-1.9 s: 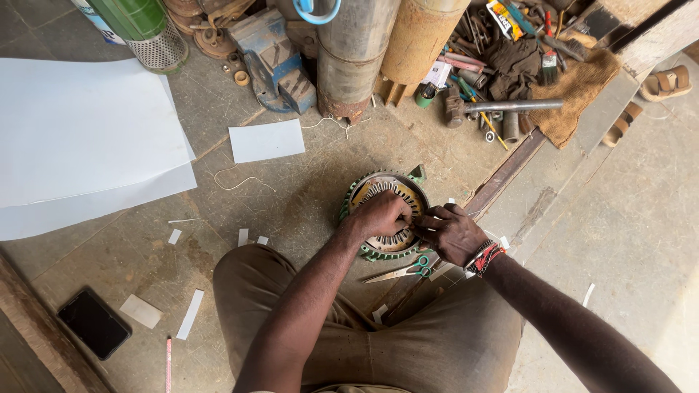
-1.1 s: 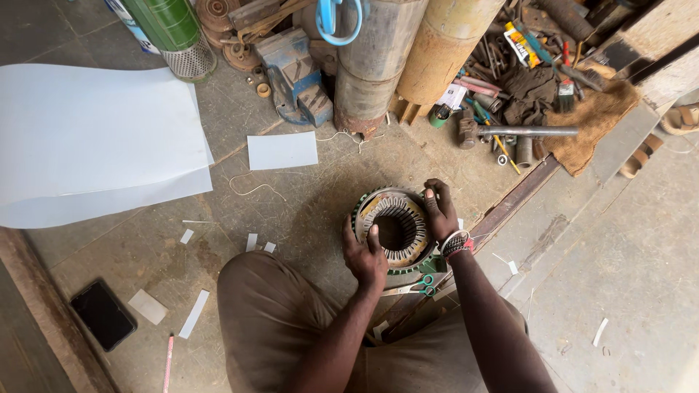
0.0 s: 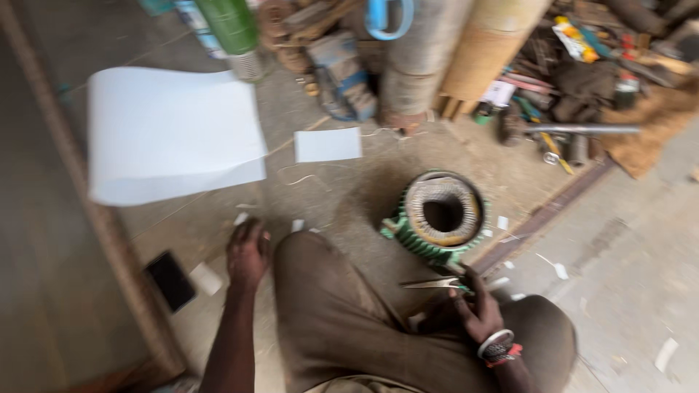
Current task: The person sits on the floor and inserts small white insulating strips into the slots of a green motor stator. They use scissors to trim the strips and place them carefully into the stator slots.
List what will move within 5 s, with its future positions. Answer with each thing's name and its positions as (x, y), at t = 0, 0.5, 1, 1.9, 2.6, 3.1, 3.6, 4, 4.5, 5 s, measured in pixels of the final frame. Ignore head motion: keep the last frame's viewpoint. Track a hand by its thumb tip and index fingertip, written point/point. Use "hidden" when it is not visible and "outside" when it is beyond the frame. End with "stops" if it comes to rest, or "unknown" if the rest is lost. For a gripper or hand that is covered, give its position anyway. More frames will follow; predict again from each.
white insulating strip: (297, 226) (297, 226) (304, 223) (352, 208) (349, 214) (365, 211) (414, 270) (458, 295) (456, 302) (448, 279)
left hand: (269, 235)/(265, 226) (285, 306)/(262, 298) (343, 247)/(303, 226) (351, 223)/(364, 177) (360, 214)/(365, 192) (370, 211)/(369, 186) (410, 271)/(410, 265) (437, 301)/(444, 293) (456, 319)/(454, 308) (450, 306)/(454, 261)
right hand: (454, 294)/(468, 268) (471, 271)/(485, 257) (480, 283)/(489, 252) (443, 297)/(469, 266) (443, 304)/(469, 272) (444, 300)/(467, 268) (425, 282)/(426, 265) (475, 300)/(484, 306) (472, 310)/(472, 305) (473, 303)/(474, 286)

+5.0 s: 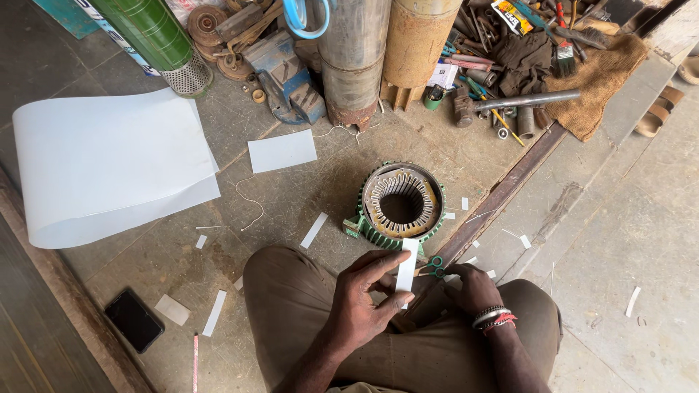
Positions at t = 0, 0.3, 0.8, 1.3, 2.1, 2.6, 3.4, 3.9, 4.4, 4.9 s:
white insulating strip: (406, 271) (407, 266) (402, 267) (399, 269) (425, 298) (425, 303) (438, 240) (459, 232) (426, 302) (422, 299)
left hand: (411, 297)/(408, 252) (414, 300)/(408, 248) (403, 287)/(401, 251) (402, 287)/(400, 252) (399, 294)/(413, 285) (398, 297)/(411, 297) (360, 237)/(347, 226) (382, 260)/(375, 255) (401, 300)/(412, 297) (391, 289)/(402, 291)
right hand: (446, 286)/(444, 269) (440, 290)/(437, 272) (441, 281)/(435, 264) (439, 279)/(435, 264) (430, 293)/(421, 287) (412, 315)/(413, 292) (445, 237)/(445, 235) (458, 236)/(458, 226) (411, 313)/(411, 290) (408, 311)/(411, 286)

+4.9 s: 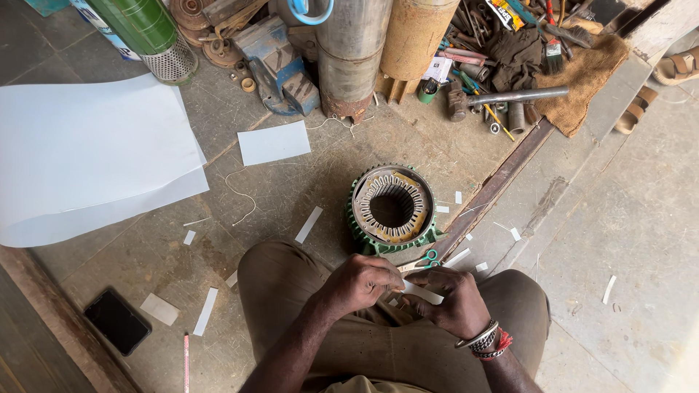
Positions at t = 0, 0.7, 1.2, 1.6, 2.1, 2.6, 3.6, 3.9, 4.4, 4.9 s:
white insulating strip: (422, 293) (428, 222) hidden hidden hidden hidden hidden hidden (427, 214) (417, 214)
left hand: (390, 283)/(401, 285) (411, 221)/(417, 210) (415, 218)/(422, 200) (417, 216)/(421, 192) (413, 216)/(419, 182) (412, 229)/(409, 175) (411, 224)/(406, 183) (408, 225)/(404, 182) (406, 216)/(408, 182) (407, 221)/(418, 207)
right hand: (408, 304)/(410, 280) (426, 229)/(432, 222) (428, 225)/(426, 219) (423, 218)/(429, 209) (421, 215)/(432, 210) (418, 216)/(421, 209) (427, 219)/(417, 202) (420, 219)/(414, 195) (425, 217)/(424, 211) (423, 220)/(423, 215)

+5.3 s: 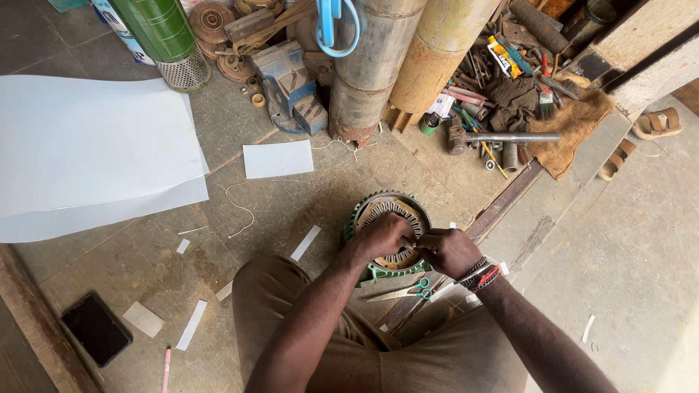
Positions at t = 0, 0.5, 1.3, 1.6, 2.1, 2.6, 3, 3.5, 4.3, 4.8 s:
left hand: (413, 241)/(417, 240) (407, 244)/(412, 241) (406, 247)/(410, 241) (407, 247)/(410, 240) (404, 245)/(408, 243) (405, 246)/(408, 242) (407, 246)/(408, 243) (405, 246)/(408, 244) (312, 247)/(320, 213) (308, 237)/(317, 219)
right hand: (419, 252)/(417, 246) (417, 253)/(414, 246) (423, 254)/(415, 245) (428, 259)/(417, 247) (429, 264)/(415, 246) (429, 262)/(415, 248) (429, 263)/(413, 247) (429, 263)/(414, 249) (462, 302)/(454, 293) (440, 302)/(432, 293)

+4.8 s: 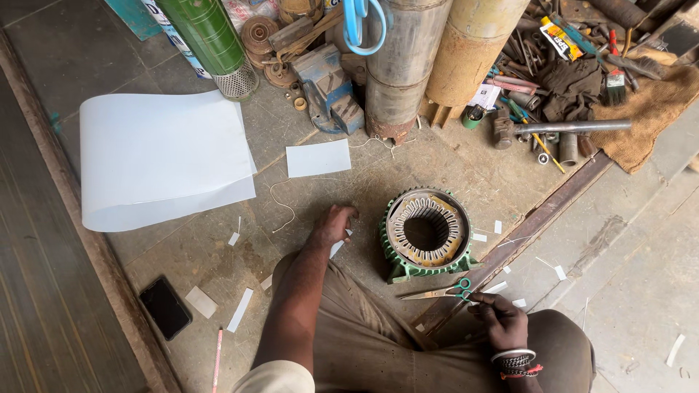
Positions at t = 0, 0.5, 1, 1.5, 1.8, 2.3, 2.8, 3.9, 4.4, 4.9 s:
white insulating strip: (339, 243) (339, 242) (360, 229) (426, 281) (444, 291) (459, 319) (467, 330) (456, 322) (460, 318) (463, 243)
left hand: (348, 234)/(357, 216) (343, 239)/(347, 227) (343, 216)/(345, 206) (393, 289)/(389, 292) (418, 311)/(413, 317) (433, 306)/(443, 301) (437, 326)/(444, 320) (427, 320)/(435, 314) (434, 307)/(438, 302) (449, 243)/(458, 210)
right hand: (486, 305)/(477, 295) (475, 308)/(467, 298) (479, 305)/(472, 294) (450, 308)/(469, 270) (466, 298)/(468, 270) (461, 314)/(461, 285) (449, 338)/(451, 313) (442, 334)/(444, 308) (450, 321)/(451, 306) (463, 247)/(464, 235)

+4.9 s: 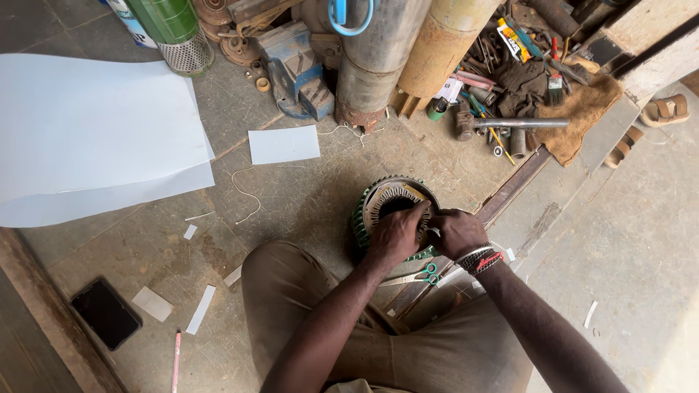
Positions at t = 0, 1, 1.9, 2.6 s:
left hand: (416, 231)/(425, 199) (417, 237)/(405, 183) (410, 230)/(400, 182) (404, 229)/(397, 185)
right hand: (428, 234)/(429, 223) (421, 230)/(425, 223) (421, 229)/(415, 227) (404, 220)/(409, 216)

